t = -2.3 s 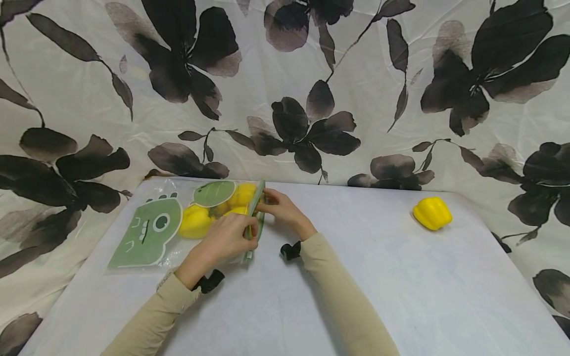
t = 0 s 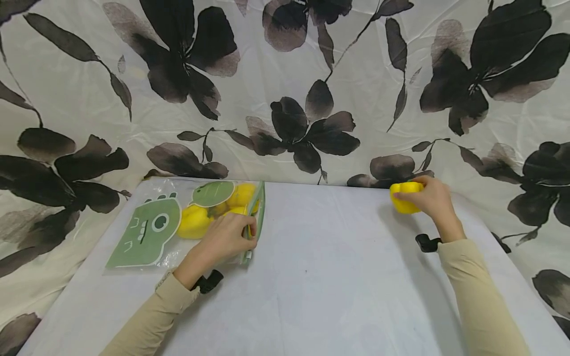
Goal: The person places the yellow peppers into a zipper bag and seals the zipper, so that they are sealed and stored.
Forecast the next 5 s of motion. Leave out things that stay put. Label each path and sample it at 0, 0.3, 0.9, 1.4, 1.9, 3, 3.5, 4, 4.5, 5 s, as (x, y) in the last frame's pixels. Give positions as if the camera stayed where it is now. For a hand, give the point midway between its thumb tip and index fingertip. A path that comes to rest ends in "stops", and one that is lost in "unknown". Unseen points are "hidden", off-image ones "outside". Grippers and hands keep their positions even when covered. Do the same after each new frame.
yellow bell pepper: (407, 197) (385, 188) (322, 186) (277, 206) (266, 214) (245, 212) (235, 220) stops
left hand: (246, 238) (246, 238) (245, 238) (246, 238) (247, 238) (250, 238) (253, 233) (239, 230) (237, 249) (239, 246)
right hand: (394, 186) (376, 177) (314, 177) (270, 197) (268, 204) (258, 210) (253, 222) (260, 222) (245, 255) (244, 262)

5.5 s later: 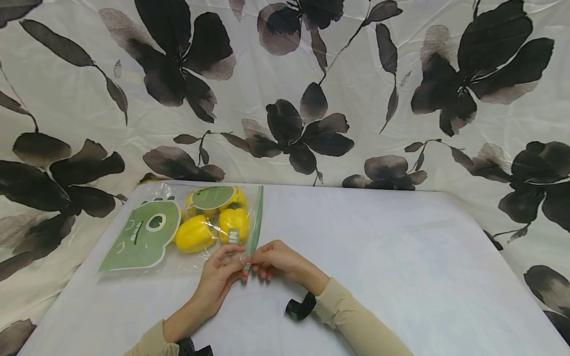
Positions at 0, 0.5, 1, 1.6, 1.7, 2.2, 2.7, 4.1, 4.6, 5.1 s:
clear zipper bag with green cartoon print: (183, 228) (183, 228) (183, 227) (186, 225) (187, 226) (191, 225) (192, 225) (195, 224) (253, 224) (290, 219)
yellow bell pepper: (233, 224) (233, 224) (233, 224) (233, 224) (233, 224) (233, 224) (233, 224) (233, 224) (287, 215) (325, 213)
left hand: (237, 255) (238, 255) (239, 257) (239, 259) (240, 259) (246, 256) (248, 253) (152, 215) (197, 213) (233, 204)
right hand: (244, 264) (244, 259) (247, 228) (253, 185) (254, 184) (256, 216) (254, 223) (258, 221) (304, 219) (339, 215)

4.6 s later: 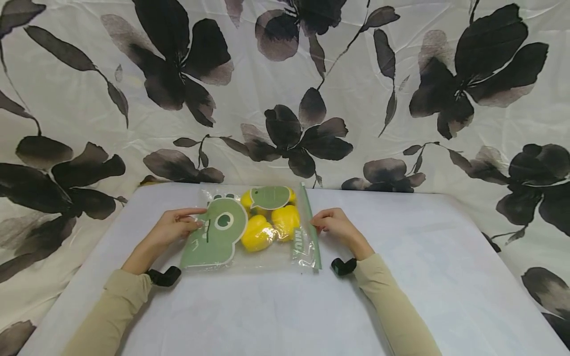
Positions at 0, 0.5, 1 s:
clear zipper bag with green cartoon print: (252, 227) (290, 222) (289, 223)
yellow bell pepper: (286, 222) (323, 218) (323, 219)
left hand: (196, 217) (232, 208) (233, 210)
right hand: (303, 222) (339, 218) (338, 220)

